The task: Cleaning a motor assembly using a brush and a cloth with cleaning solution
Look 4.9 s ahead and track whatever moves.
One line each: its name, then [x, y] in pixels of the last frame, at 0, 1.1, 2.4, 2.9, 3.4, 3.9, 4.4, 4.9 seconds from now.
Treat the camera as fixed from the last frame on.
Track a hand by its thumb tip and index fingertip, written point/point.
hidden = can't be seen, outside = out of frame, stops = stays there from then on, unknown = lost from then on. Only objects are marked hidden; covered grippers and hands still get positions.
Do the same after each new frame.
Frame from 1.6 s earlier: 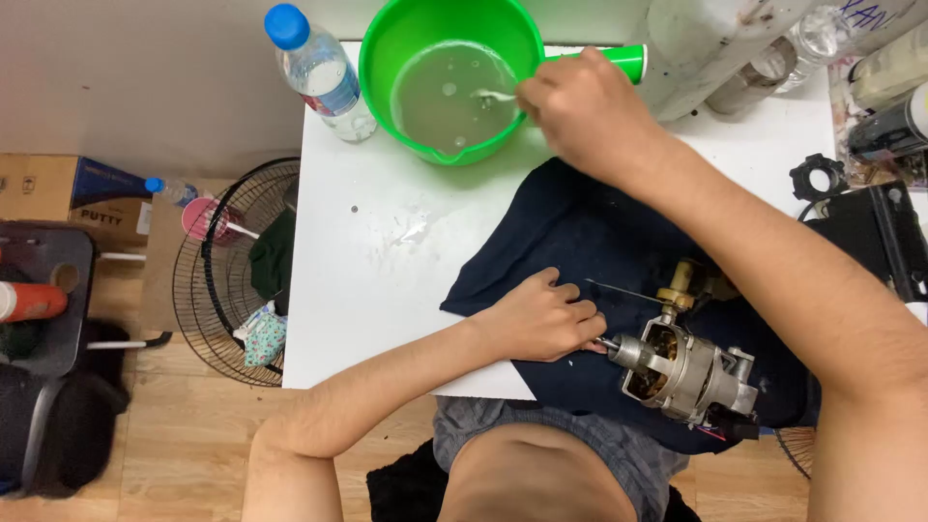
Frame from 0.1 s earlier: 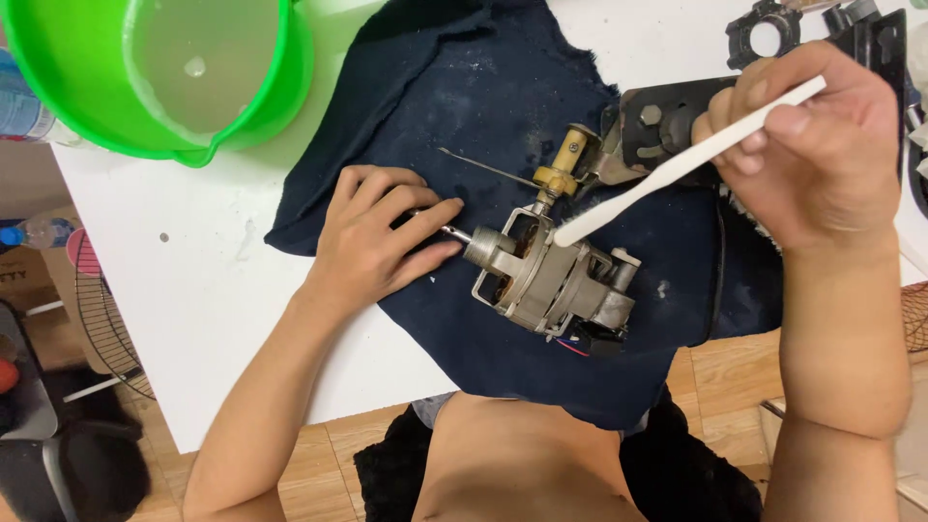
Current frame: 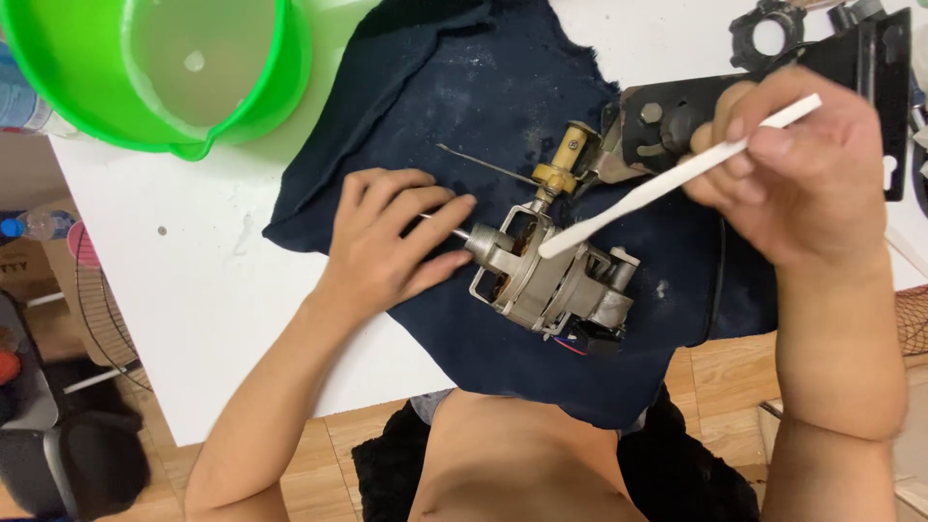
white toothbrush: [679, 175] [591, 253] [643, 242] [619, 271] [604, 308] [624, 307] [637, 245] [690, 188]
metal fan motor assembly: [551, 284] [549, 289] [557, 300] [553, 301] [551, 297] [553, 298] stops
left hand: [470, 258]/[468, 204] [486, 318]/[501, 238] [498, 335]/[511, 247] stops
right hand: [746, 143]/[729, 141] [618, 214]/[603, 216] [692, 198]/[712, 223] [670, 224]/[645, 263] [633, 276]/[582, 300] [696, 315]/[662, 305] [695, 194]/[682, 248] [730, 148]/[712, 143]

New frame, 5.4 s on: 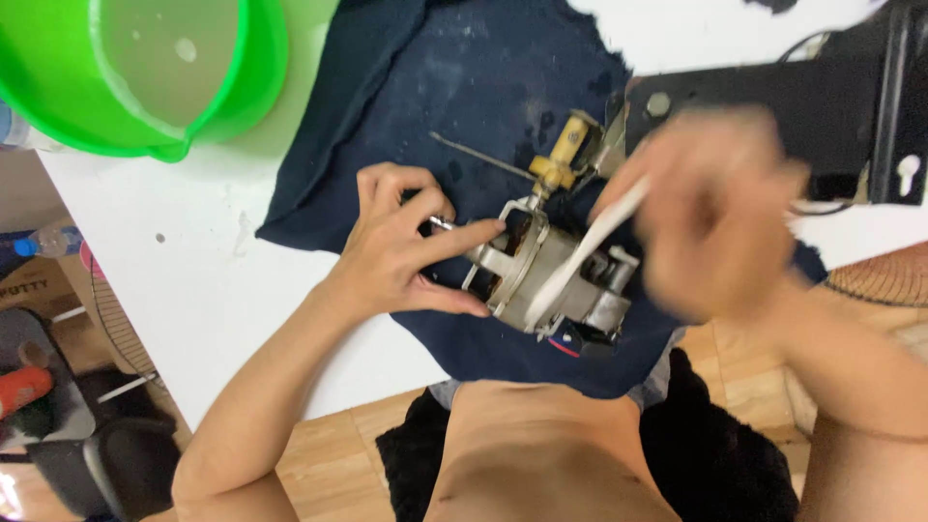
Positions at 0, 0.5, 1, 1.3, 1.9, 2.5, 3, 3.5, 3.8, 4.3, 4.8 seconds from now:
white toothbrush: [616, 218] [585, 279] [567, 328] [593, 335] [612, 347] [556, 346] [602, 335] [620, 325] [559, 344] [612, 293] [677, 309]
right hand: [663, 171]/[655, 211] [618, 269]/[611, 270] [685, 347]/[593, 349] [733, 415]/[639, 348] [604, 363]/[642, 397] [560, 347]/[602, 354] [584, 345]/[622, 362] [638, 371]/[619, 354] [675, 401]/[636, 409] [747, 286]/[677, 293] [735, 311]/[749, 315]

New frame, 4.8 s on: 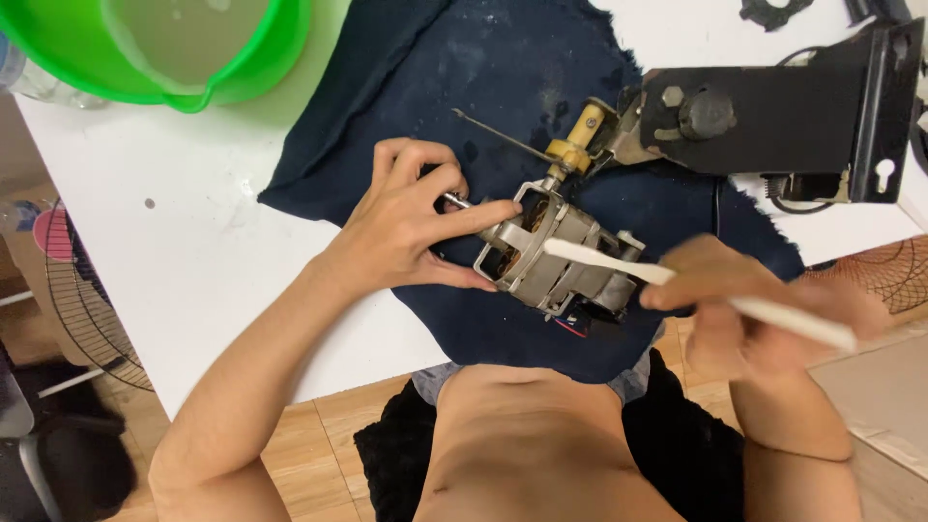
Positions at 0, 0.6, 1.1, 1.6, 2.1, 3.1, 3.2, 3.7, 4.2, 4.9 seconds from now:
white toothbrush: [689, 284] [597, 327] [638, 345] [677, 303] [670, 268] [622, 318] [615, 323] [620, 302] [581, 356] [569, 357]
metal fan motor assembly: [554, 261] [563, 279] [565, 272] [563, 276] [563, 280] [556, 267] stops
left hand: [502, 288]/[513, 204] [522, 319]/[521, 237] [514, 307]/[522, 227] [514, 306]/[521, 227] [511, 304]/[518, 224] [514, 309]/[517, 226] stops
right hand: [740, 288]/[762, 283] [558, 387]/[567, 349] [602, 350]/[598, 314] [623, 282]/[605, 243] [628, 256]/[602, 226] [614, 336]/[601, 284] [580, 321]/[587, 290] [552, 337]/[553, 265] [431, 312]/[420, 252] [533, 394]/[535, 368]

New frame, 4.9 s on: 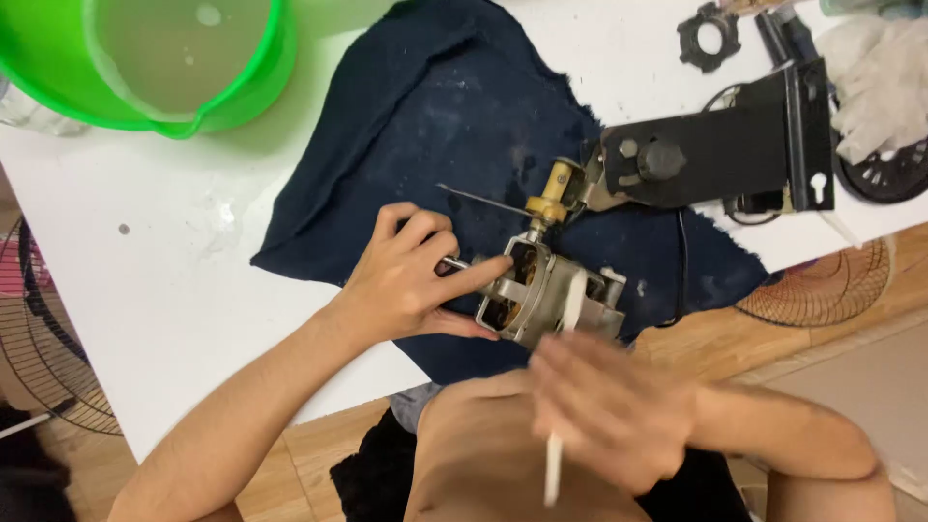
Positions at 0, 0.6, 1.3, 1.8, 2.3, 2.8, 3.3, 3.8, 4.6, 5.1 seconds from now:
white toothbrush: [563, 384] [563, 388] [574, 350] [558, 391] [567, 384] [573, 326] [552, 378] [556, 376] [559, 381] [632, 311]
right hand: [531, 426]/[530, 398] [521, 417]/[531, 399] [552, 430]/[542, 388] [539, 429]/[543, 397] [532, 418]/[544, 392] [540, 379]/[562, 388] [542, 411]/[542, 363] [540, 415]/[548, 372] [553, 410]/[558, 379] [628, 332]/[603, 286]

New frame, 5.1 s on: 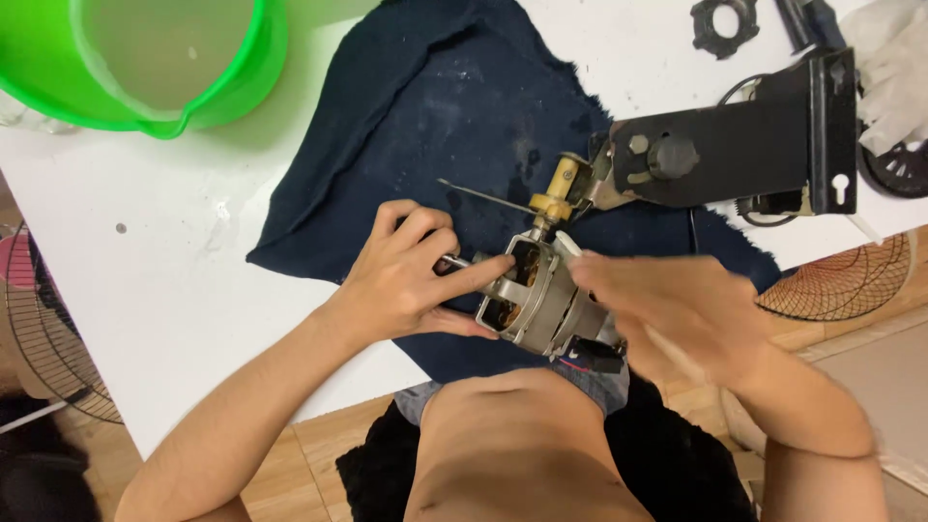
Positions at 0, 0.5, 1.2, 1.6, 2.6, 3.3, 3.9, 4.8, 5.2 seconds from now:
white toothbrush: [638, 316] [634, 340] [651, 334] [617, 364] [578, 356] [562, 395] [571, 405] [648, 193] outside
left hand: [502, 340]/[505, 263] [501, 341]/[503, 264] [500, 343]/[503, 263] [501, 343]/[501, 262] [498, 345]/[500, 262] [496, 344]/[499, 260] [497, 344]/[501, 261] [492, 345]/[500, 263] [491, 325]/[495, 242]
right hand: [633, 337]/[609, 290] [605, 337]/[579, 292] [606, 332]/[591, 291] [590, 395]/[573, 355] [596, 363]/[583, 373] [570, 418]/[552, 388] [581, 451]/[569, 407] [617, 198]/[622, 191] outside

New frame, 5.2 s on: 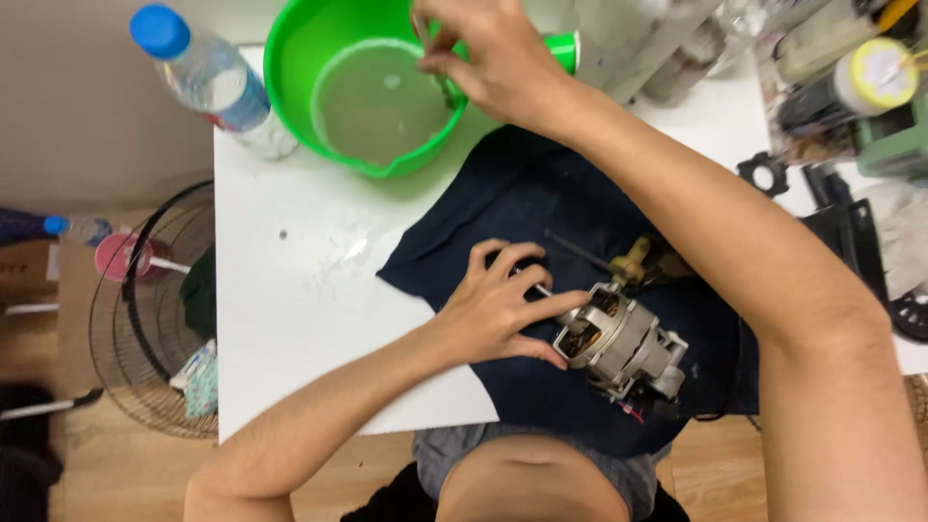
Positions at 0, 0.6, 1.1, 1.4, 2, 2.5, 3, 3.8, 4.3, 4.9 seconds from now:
white toothbrush: [432, 51] [462, 59] [487, 99] [488, 85] [696, 399] [668, 390] [611, 421] [640, 400] [635, 406] [638, 372]
right hand: [423, 64]/[427, 47] [449, 84]/[461, 77] [501, 113]/[459, 110] [515, 109]/[479, 97] [691, 427]/[677, 381] [654, 457]/[634, 390] [639, 474]/[621, 414] [631, 508]/[610, 464] [630, 429]/[623, 398] [640, 454]/[615, 375]

